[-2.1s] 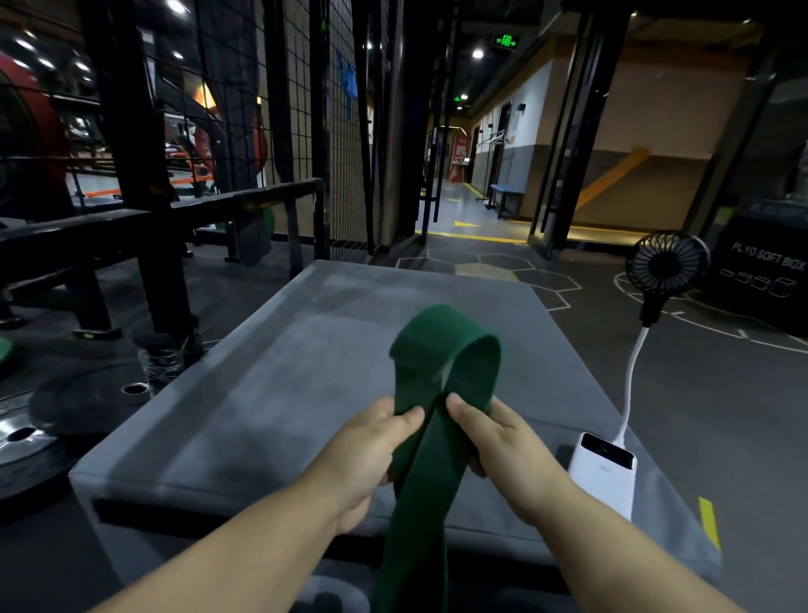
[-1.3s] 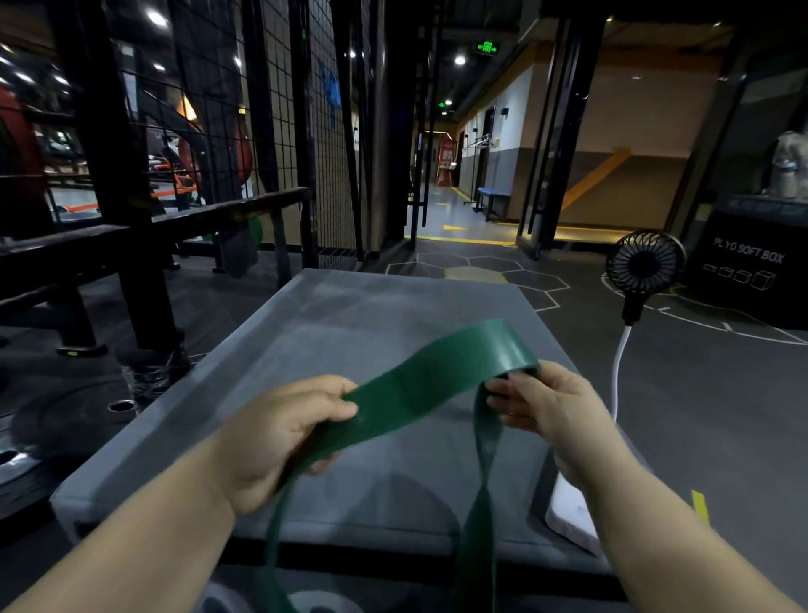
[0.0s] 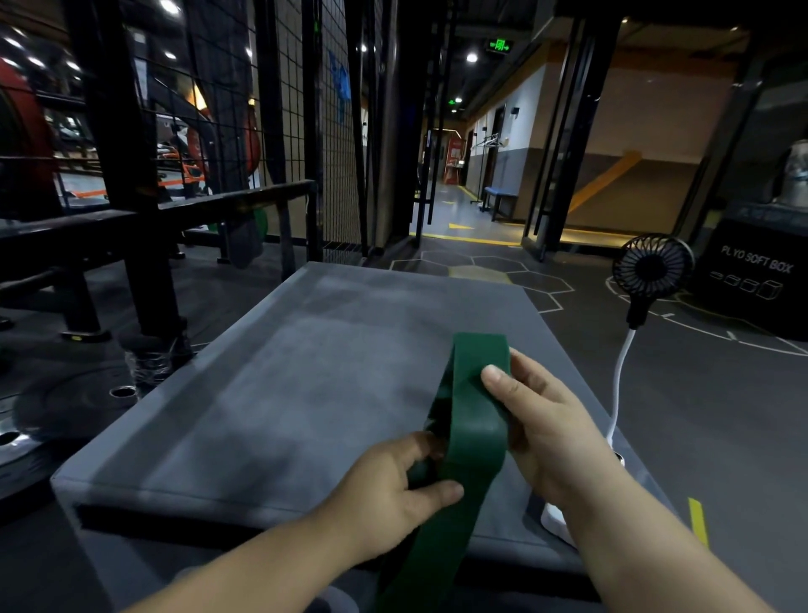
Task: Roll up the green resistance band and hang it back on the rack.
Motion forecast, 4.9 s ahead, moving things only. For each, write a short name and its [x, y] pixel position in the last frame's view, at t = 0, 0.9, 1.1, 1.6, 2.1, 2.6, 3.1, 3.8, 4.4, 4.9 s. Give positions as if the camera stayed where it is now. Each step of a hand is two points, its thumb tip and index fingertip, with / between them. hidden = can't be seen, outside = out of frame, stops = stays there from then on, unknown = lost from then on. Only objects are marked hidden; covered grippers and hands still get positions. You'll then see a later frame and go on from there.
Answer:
green resistance band: [472, 436] [510, 457] [454, 430] [476, 405] [497, 382] [478, 383] [459, 456] [476, 459] [441, 535] [454, 533]
left hand: [456, 480]/[463, 449] [436, 490]/[420, 447] [444, 488]/[414, 434] [450, 570]/[443, 480] [439, 470]/[443, 430] [401, 405]/[401, 374] [444, 504]/[415, 406] [424, 460]/[420, 427] [391, 407]/[412, 428] [394, 389]/[438, 426]
right hand: [469, 374]/[462, 342] [510, 391]/[498, 340] [466, 469]/[431, 382] [488, 382]/[498, 343] [516, 369]/[523, 339] [502, 415]/[504, 341] [435, 543]/[408, 420] [455, 390]/[449, 407] [437, 612]/[368, 549] [413, 432]/[371, 442]

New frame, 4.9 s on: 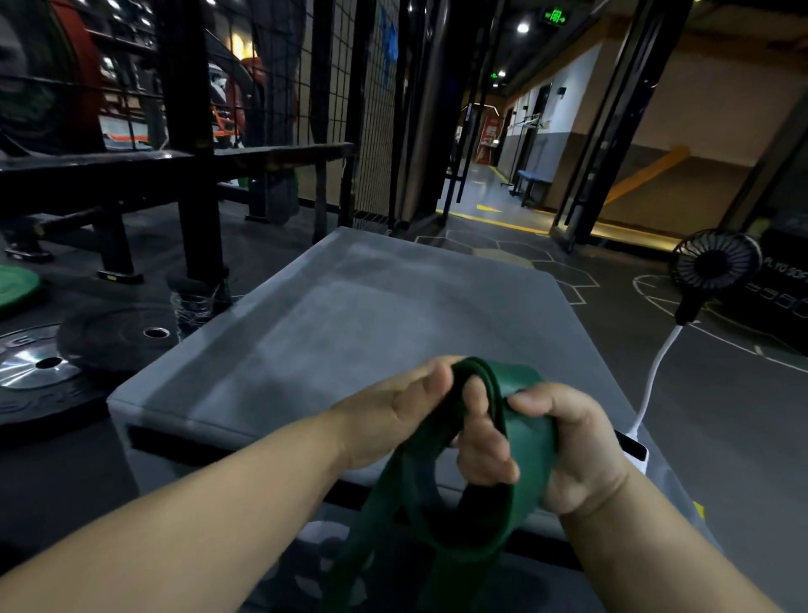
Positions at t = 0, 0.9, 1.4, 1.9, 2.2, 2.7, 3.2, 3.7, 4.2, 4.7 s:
green resistance band: [511, 487] [464, 441] [536, 409] [561, 398] [521, 421] [480, 450] [523, 438] [516, 461] [501, 491] [503, 470]
left hand: [464, 347]/[494, 390] [445, 339]/[446, 383] [448, 390]/[483, 464] [464, 426]/[453, 421] [465, 457]/[490, 418] [480, 370]/[463, 384] [464, 407]/[478, 377] [443, 378]/[427, 324] [444, 368]/[449, 388] [483, 394]/[477, 414]
right hand: [475, 391]/[435, 395] [446, 437]/[388, 394] [588, 356]/[523, 288] [576, 356]/[552, 309] [527, 356]/[514, 333] [466, 404]/[446, 414] [539, 343]/[493, 388] [491, 407]/[470, 430] [490, 461]/[453, 493] [549, 381]/[512, 411]

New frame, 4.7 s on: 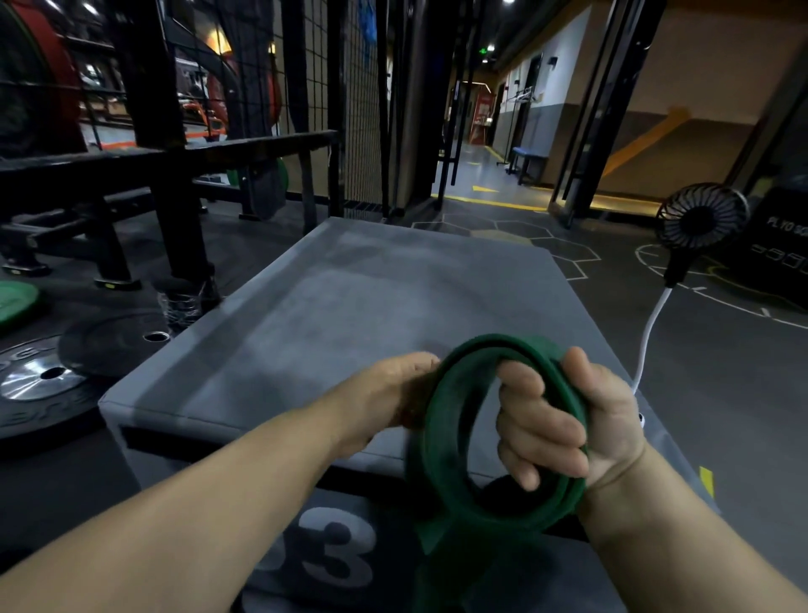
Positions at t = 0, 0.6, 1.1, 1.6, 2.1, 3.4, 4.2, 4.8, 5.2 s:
green resistance band: [480, 442] [465, 442] [475, 425] [528, 373] [560, 387] [514, 386] [472, 424] [484, 431] [523, 400]
left hand: [460, 369]/[460, 390] [459, 390]/[466, 355] [440, 345]/[450, 375] [475, 430]/[476, 435] [387, 338]/[384, 346] [464, 392]/[454, 412] [458, 424]/[465, 400] [446, 401]/[431, 381] [466, 462]/[479, 457]
right hand: [515, 348]/[478, 380] [495, 331]/[461, 408] [474, 451]/[408, 366] [552, 276]/[487, 271] [636, 266]/[553, 278] [511, 342]/[507, 296] [445, 373]/[444, 352] [451, 413]/[460, 381] [521, 352]/[534, 314]

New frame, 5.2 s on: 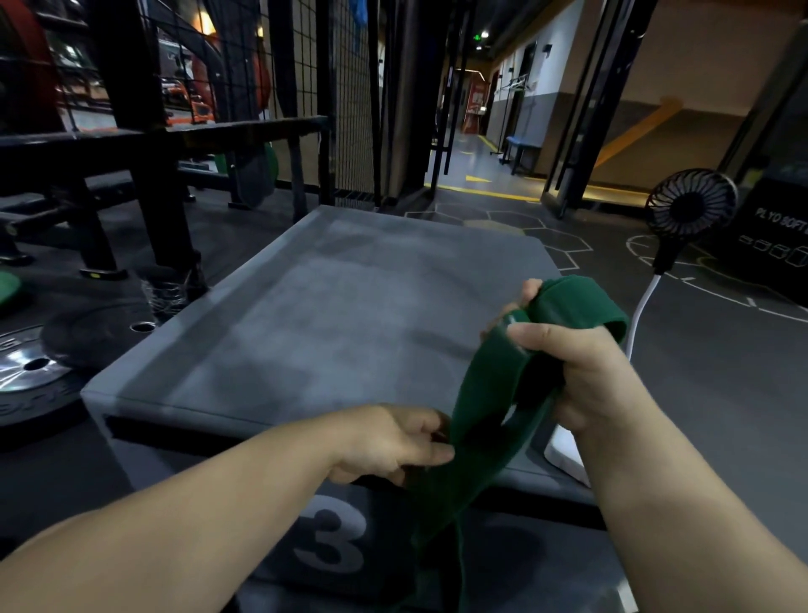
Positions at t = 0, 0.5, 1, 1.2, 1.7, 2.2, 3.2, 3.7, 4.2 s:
green resistance band: [511, 386] [528, 378] [480, 398] [478, 382] [475, 409] [469, 420] [491, 461] [494, 456] [479, 424]
left hand: [454, 448]/[468, 443] [461, 433]/[478, 441] [409, 304]/[423, 293] [383, 282]/[409, 279] [427, 319]/[419, 296] [388, 299]/[408, 331] [470, 465]/[518, 437] [482, 455]/[491, 391] [450, 405]/[462, 366]
right hand: [509, 337]/[522, 300] [564, 319]/[563, 270] [477, 402]/[487, 393] [471, 408]/[473, 404] [472, 440]/[427, 396] [487, 434]/[429, 468] [507, 371]/[450, 427] unknown

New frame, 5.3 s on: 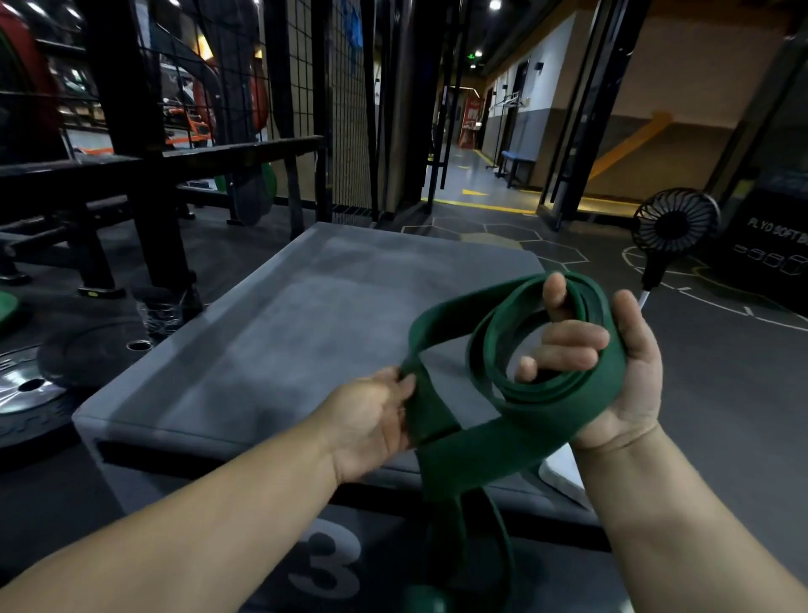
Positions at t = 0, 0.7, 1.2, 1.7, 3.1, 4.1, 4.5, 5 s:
green resistance band: [518, 392] [505, 391] [532, 380] [503, 394] [483, 403] [478, 404] [465, 416] [460, 384]
left hand: [422, 378]/[443, 371] [369, 401]/[362, 397] [426, 483]/[450, 447] [450, 400]/[462, 412] [410, 433]/[426, 358] [413, 408]/[391, 434] [443, 432]/[412, 412] [394, 371]/[405, 354]
right hand: [568, 290]/[494, 290] [579, 290]/[507, 300] [570, 319]/[541, 264] [501, 351]/[510, 290] [500, 320]/[475, 325] [486, 331]/[483, 388] [473, 352]/[487, 396] [468, 346]/[473, 371]

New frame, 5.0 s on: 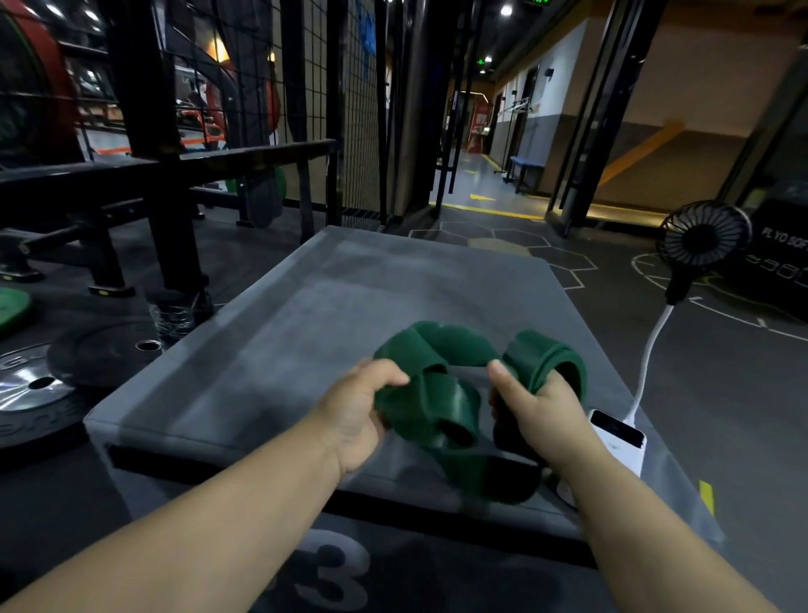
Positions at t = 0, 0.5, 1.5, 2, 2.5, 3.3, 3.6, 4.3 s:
green resistance band: [480, 398] [509, 404] [511, 402] [537, 405] [498, 409] [444, 456] [456, 444] [492, 445]
left hand: [413, 384]/[422, 365] [396, 410]/[371, 378] [425, 474]/[426, 405] [415, 421]/[404, 385] [355, 393]/[376, 376] [391, 357]/[408, 363] [410, 342]/[419, 360] [454, 400]/[435, 407]
right hand: [489, 360]/[492, 384] [529, 330]/[511, 378] [547, 313]/[499, 356] [579, 306]/[535, 353] [512, 349]/[499, 410] [444, 488]/[412, 484] [480, 467]/[431, 461] [550, 365]/[500, 389]

